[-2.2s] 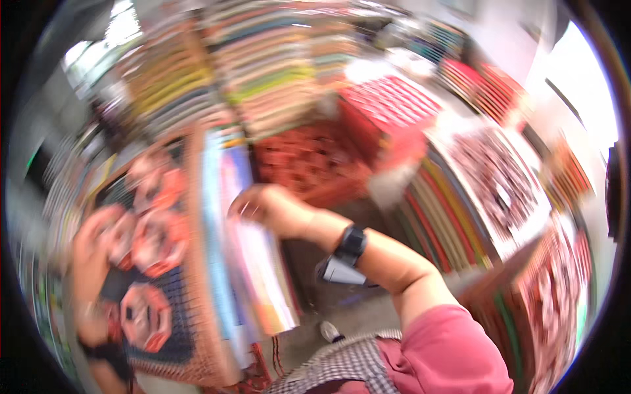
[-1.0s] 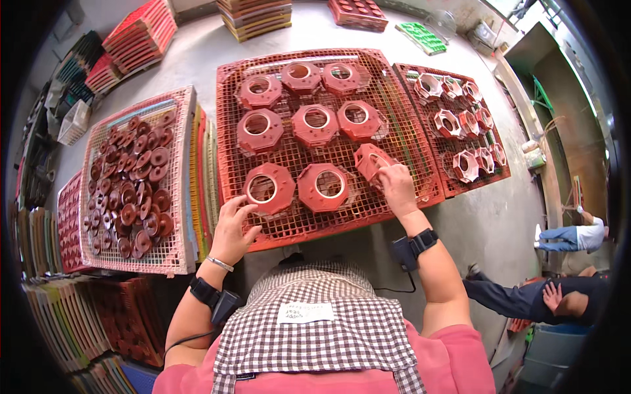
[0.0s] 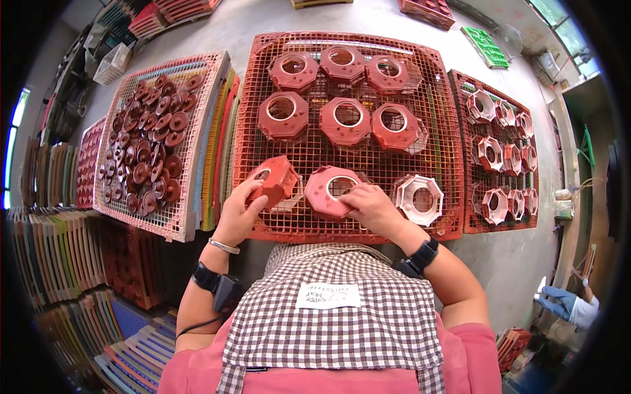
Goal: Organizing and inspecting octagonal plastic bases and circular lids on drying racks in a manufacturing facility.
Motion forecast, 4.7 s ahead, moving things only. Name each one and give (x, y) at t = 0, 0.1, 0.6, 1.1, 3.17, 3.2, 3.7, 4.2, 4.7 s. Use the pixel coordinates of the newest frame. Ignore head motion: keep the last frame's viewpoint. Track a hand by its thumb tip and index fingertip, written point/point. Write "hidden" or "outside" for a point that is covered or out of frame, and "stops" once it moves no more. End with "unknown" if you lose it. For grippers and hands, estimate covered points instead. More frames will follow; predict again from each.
red octagonal plastic base: (273, 182) (276, 188) (283, 204) stops
red octagonal plastic base: (333, 192) (339, 195) (354, 198) stops
red octagonal plastic base: (395, 125) (395, 125) (395, 125) (414, 125) (437, 138) stops
red octagonal plastic base: (283, 115) (283, 115) (283, 115) (284, 113) (277, 129) stops
red octagonal plastic base: (294, 71) (294, 71) (294, 71) (294, 71) (289, 64) (287, 68) (280, 87) (271, 82) (271, 82)
red octagonal plastic base: (387, 73) (387, 73) (387, 73) (387, 73) (387, 73) (387, 73) (387, 73) (411, 89) (411, 90)
left hand: (264, 199)/(263, 188) (254, 193)/(265, 194) (250, 194)/(252, 197) (275, 141)/(271, 118) (280, 62)/(285, 61) (275, 63)/(283, 64) (258, 82)/(263, 86) (319, 80)/(314, 61) (346, 51)/(349, 54)
right hand: (351, 211)/(344, 201) (358, 199)/(351, 193) (385, 164)/(388, 151) (417, 129)/(415, 119) (390, 112)/(385, 111) (390, 109)/(384, 108) (380, 94)/(382, 71) (435, 89)/(426, 94) (476, 157)/(471, 153)

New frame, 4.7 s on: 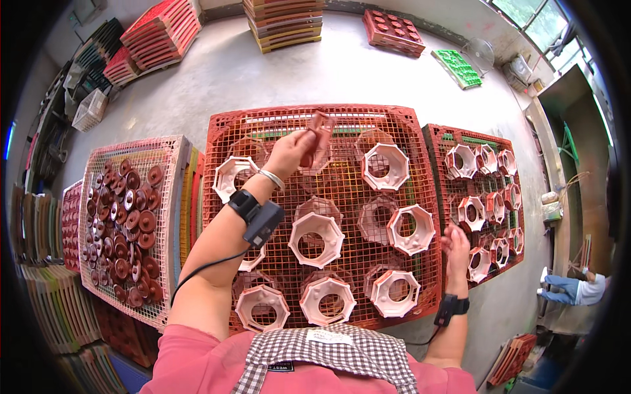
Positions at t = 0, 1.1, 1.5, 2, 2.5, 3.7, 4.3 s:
red octagonal plastic base: (411, 230) (411, 230) (411, 230) (411, 230) (411, 230) (405, 211) (406, 208)
red octagonal plastic base: (236, 178) (242, 177) (243, 150) stops
red octagonal plastic base: (385, 166) (385, 166) (385, 166) (385, 166) (387, 158) (392, 149) (392, 149)
left hand: (312, 139)/(316, 139) (229, 171)/(224, 167) (224, 149)/(221, 147) (306, 150)/(304, 134) (376, 182)/(373, 175) (385, 199)/(377, 189) (305, 214)/(303, 206)
right hand: (456, 231)/(450, 226) (441, 257)/(444, 251) (441, 258)/(444, 251) (439, 258)/(442, 252) (434, 259)/(438, 253) (430, 256)/(436, 250) (435, 255)/(439, 249)

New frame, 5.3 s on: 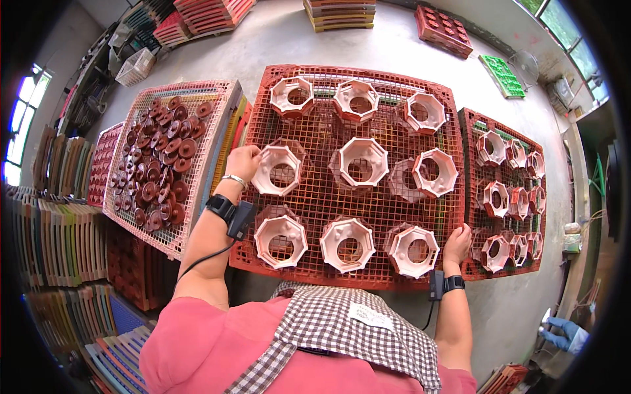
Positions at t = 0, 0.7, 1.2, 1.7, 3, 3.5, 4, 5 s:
red octagonal plastic base: (414, 251) (415, 250) (429, 233) (428, 232) (428, 232) (428, 232) (427, 231) (459, 385)
red octagonal plastic base: (280, 241) (280, 241) (280, 241) hidden (285, 238) (293, 242) stops
red octagonal plastic base: (276, 169) (285, 157) stops
left hand: (259, 156)/(258, 155) (307, 152)/(306, 140) (352, 180)/(346, 173) (333, 185)/(329, 167) (261, 224)/(259, 216) (255, 213)/(256, 207) (258, 210)/(259, 203) (404, 257)/(409, 253)
right hand: (460, 227)/(465, 224) (433, 247)/(436, 241) (446, 231)/(447, 230) (449, 178)/(454, 177) (365, 241)/(370, 238) (376, 263)/(382, 257) (404, 247)/(413, 243) outside/(452, 390)

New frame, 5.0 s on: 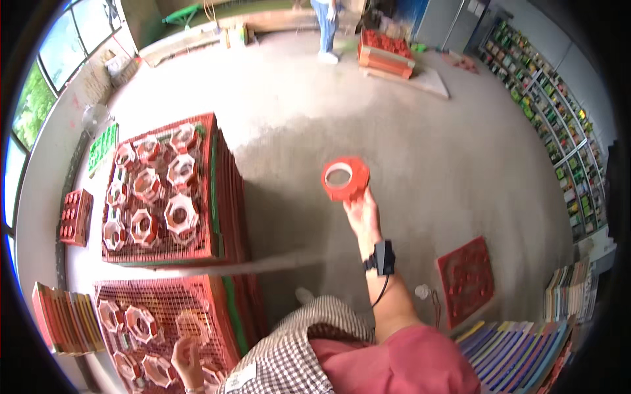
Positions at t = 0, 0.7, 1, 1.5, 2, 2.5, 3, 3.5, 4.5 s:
red octagonal plastic base: (345, 178) (322, 188) (316, 190) (313, 195) (295, 199) (194, 284) (182, 321) (178, 326) (178, 326)
left hand: (193, 346)/(190, 341) (200, 358)/(195, 352) (198, 361)/(194, 355) (201, 363)/(198, 359) (208, 369)/(203, 364) (210, 385)/(204, 380) outside outside (203, 382)/(193, 378)
right hand: (368, 187)/(357, 179) (348, 192)/(336, 185) (342, 194)/(332, 188) (339, 197)/(327, 190) (324, 196)/(310, 192) (205, 278)/(198, 277) (204, 331)/(195, 329) (203, 329)/(191, 324) (288, 286)/(286, 284)

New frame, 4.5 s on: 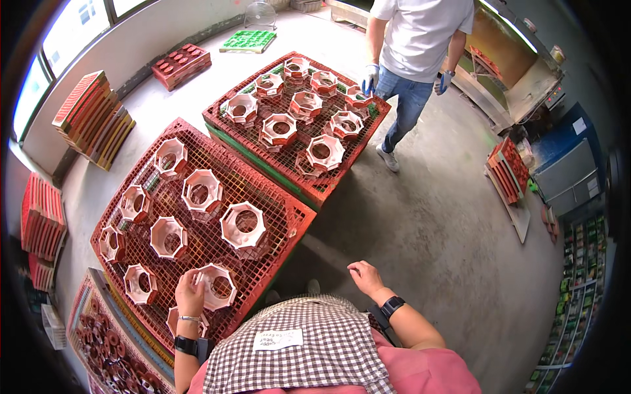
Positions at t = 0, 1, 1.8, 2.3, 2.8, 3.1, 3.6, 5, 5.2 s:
left hand: (201, 283)/(196, 272) (196, 282)/(189, 271) (178, 325)/(170, 319) (198, 367)/(187, 365) outside outside outside unknown
right hand: (351, 271)/(350, 268) (352, 277)/(350, 274) (315, 276)/(314, 274) (314, 275)/(312, 274) (288, 290)/(287, 288) (275, 333)/(274, 331) (262, 393)/(261, 390) unknown

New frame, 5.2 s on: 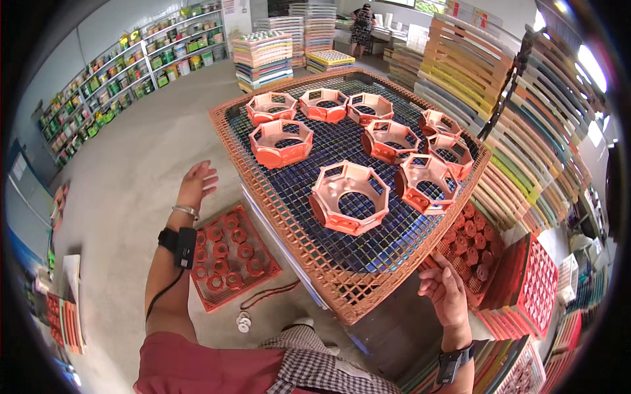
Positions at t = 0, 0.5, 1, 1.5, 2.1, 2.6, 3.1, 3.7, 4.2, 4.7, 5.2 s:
orange-brown mesh tray of octagonal bases: (350, 175) (339, 162) (367, 171) (449, 320) hidden hidden hidden hidden hidden hidden hidden
red octagonal plastic base: (350, 197) (365, 223) (351, 207) (401, 327) hidden hidden hidden hidden hidden hidden hidden
red octagonal plastic base: (282, 143) (289, 160) (282, 147) (341, 209) outside hidden hidden hidden hidden hidden hidden
red octagonal plastic base: (369, 108) (367, 108) (378, 104) (532, 210) hidden hidden hidden hidden hidden hidden hidden
left hand: (205, 162)/(209, 162) (242, 93)/(237, 97) (255, 74)/(261, 87) (332, 45)/(344, 72) (526, 372)/(515, 372) unknown
right hand: (449, 270)/(435, 257) (437, 261)/(424, 250) (426, 249)/(428, 242) outside unknown

